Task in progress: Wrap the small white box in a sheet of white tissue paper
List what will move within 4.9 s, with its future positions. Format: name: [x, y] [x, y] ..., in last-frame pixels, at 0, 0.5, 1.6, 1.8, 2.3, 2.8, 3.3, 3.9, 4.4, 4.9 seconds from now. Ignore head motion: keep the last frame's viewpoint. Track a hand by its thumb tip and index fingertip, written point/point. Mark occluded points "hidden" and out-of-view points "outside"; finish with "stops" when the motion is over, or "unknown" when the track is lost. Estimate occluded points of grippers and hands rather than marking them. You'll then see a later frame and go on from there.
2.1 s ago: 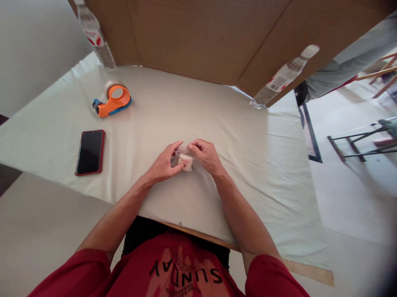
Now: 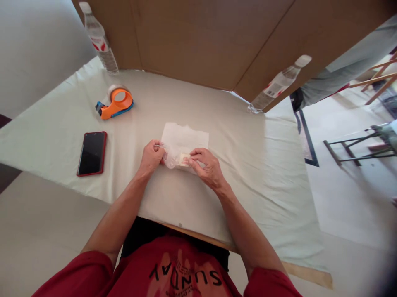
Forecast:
small white box with red logo: [184, 160] [237, 166] [237, 166] [237, 166] [237, 166] [187, 161] stops
sheet of white tissue paper: [185, 146] [185, 156] [185, 157] stops
left hand: [163, 151]/[163, 145] [169, 154]/[169, 140] [164, 153]/[171, 149] [167, 155]/[169, 145] [181, 177]/[185, 162] [181, 177]/[183, 159] [170, 185]/[169, 171] [171, 187]/[169, 172] [172, 189]/[170, 175] [169, 182]/[173, 176]
right hand: [190, 160]/[187, 162] [191, 166]/[188, 165] [189, 166]/[192, 153] [192, 166]/[194, 154] [219, 163]/[226, 147] [192, 162]/[186, 147] [189, 165]/[191, 149] [187, 167]/[189, 153] [186, 168]/[187, 154] [187, 167]/[188, 151]

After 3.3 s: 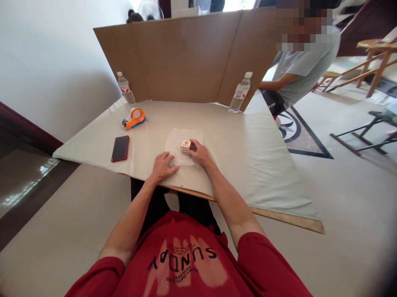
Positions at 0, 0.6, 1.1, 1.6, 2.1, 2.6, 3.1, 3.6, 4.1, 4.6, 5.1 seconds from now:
sheet of white tissue paper: [184, 148] [184, 148] [184, 148] [184, 148] [184, 147] [187, 143] [187, 137] [187, 141] [186, 143] stops
left hand: [176, 168]/[174, 158] [176, 168]/[174, 158] [177, 169]/[175, 160] [174, 165]/[177, 161] [172, 163]/[175, 162] [182, 159]/[185, 159] [184, 150]/[185, 151] [187, 147]/[185, 150] [187, 152]/[183, 153] [172, 153]/[170, 152] [173, 153]/[169, 156]
right hand: [188, 152]/[188, 141] [186, 153]/[187, 144] [186, 154]/[186, 145] [187, 154]/[186, 143] [186, 153]/[186, 142] [187, 152]/[187, 142] [195, 143]/[191, 139] [190, 147]/[192, 149] [190, 150]/[188, 152] [183, 158]/[183, 155] [183, 158]/[183, 155]

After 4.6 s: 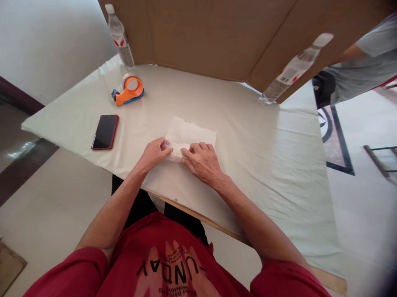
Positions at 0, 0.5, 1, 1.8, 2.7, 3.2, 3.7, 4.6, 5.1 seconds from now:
small white box with red logo: [182, 153] [183, 152] [187, 155] [193, 157] stops
sheet of white tissue paper: [190, 141] [189, 142] [196, 141] [201, 148] [197, 145] [191, 144] stops
left hand: [170, 149]/[168, 145] [172, 149]/[166, 153] [184, 146]/[182, 146] [188, 156]/[191, 155] [193, 160]/[194, 161] [191, 161]/[193, 151] [192, 155]/[192, 151] [191, 156]/[198, 152] [190, 156]/[196, 151]
right hand: [183, 159]/[183, 154] [183, 159]/[183, 154] [186, 160]/[185, 152] [216, 163]/[218, 159] [199, 149]/[204, 138] [194, 161]/[194, 144] [197, 159]/[195, 141] [196, 135]/[197, 134] [194, 133]/[194, 134]

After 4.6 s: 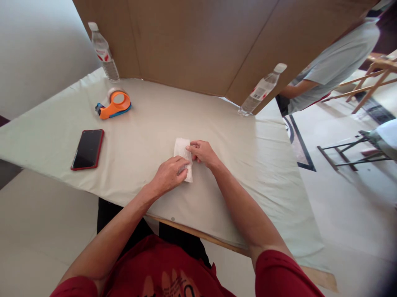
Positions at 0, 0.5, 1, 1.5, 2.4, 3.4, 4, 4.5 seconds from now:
small white box with red logo: [184, 170] [184, 170] [183, 171] [181, 175] [185, 155] [184, 159] [184, 163] [186, 166]
sheet of white tissue paper: [183, 158] [185, 157] [183, 163] [181, 174] [185, 154] [184, 159] [183, 163] [185, 166]
left hand: [184, 169]/[191, 164] [183, 169]/[188, 164] [182, 169]/[177, 153] [180, 172]/[180, 168] [182, 148]/[178, 152] [186, 159]/[187, 156] [185, 163]/[187, 156] [187, 164]/[190, 159]
right hand: [186, 147]/[187, 145] [186, 146]/[186, 147] [188, 157]/[186, 158] [187, 178]/[181, 175] [182, 156]/[182, 145] [183, 155]/[185, 151] [190, 151]/[187, 153] [188, 152]/[188, 156]

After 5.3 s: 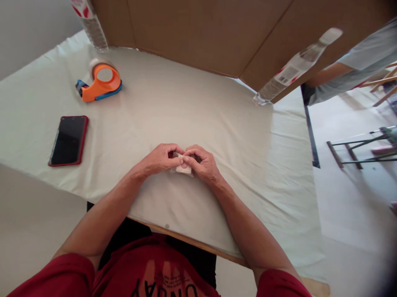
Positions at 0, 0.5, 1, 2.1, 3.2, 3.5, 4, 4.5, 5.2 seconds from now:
small white box with red logo: [184, 166] [184, 164] [183, 162] [183, 156] [183, 157] [183, 157] [185, 159] [186, 157] [174, 174]
sheet of white tissue paper: [182, 166] [182, 164] [181, 162] [182, 158] [183, 156] [184, 157] [185, 157] [187, 155] [185, 164]
left hand: [185, 160]/[184, 158] [185, 160]/[185, 145] [183, 159]/[185, 146] [169, 142]/[169, 142] [182, 158]/[181, 145] [182, 160]/[183, 139] [183, 161]/[185, 140] [184, 161]/[186, 137] [184, 150]/[185, 156]
right hand: [183, 157]/[184, 160] [187, 155]/[185, 153] [177, 174]/[179, 156] [199, 149]/[197, 136] [191, 155]/[188, 144] [191, 155]/[188, 149] [192, 148]/[190, 151] [195, 147]/[192, 146] [207, 137]/[205, 142]

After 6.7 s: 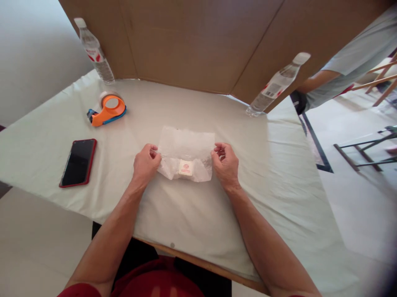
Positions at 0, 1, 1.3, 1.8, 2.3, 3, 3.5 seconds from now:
small white box with red logo: [185, 169] [191, 170] [245, 172] stops
sheet of white tissue paper: [186, 154] [184, 172] stops
left hand: [158, 154]/[158, 151] [178, 182]/[180, 164] [180, 184]/[180, 166] [181, 180]/[178, 163] [180, 181]/[177, 160] [180, 178]/[175, 155] [182, 174]/[178, 154]
right hand: [213, 152]/[214, 146] [194, 174]/[190, 160] [243, 177]/[247, 164] [187, 171]/[186, 158] [192, 165]/[194, 153] [194, 163]/[198, 150] [194, 161]/[197, 150]

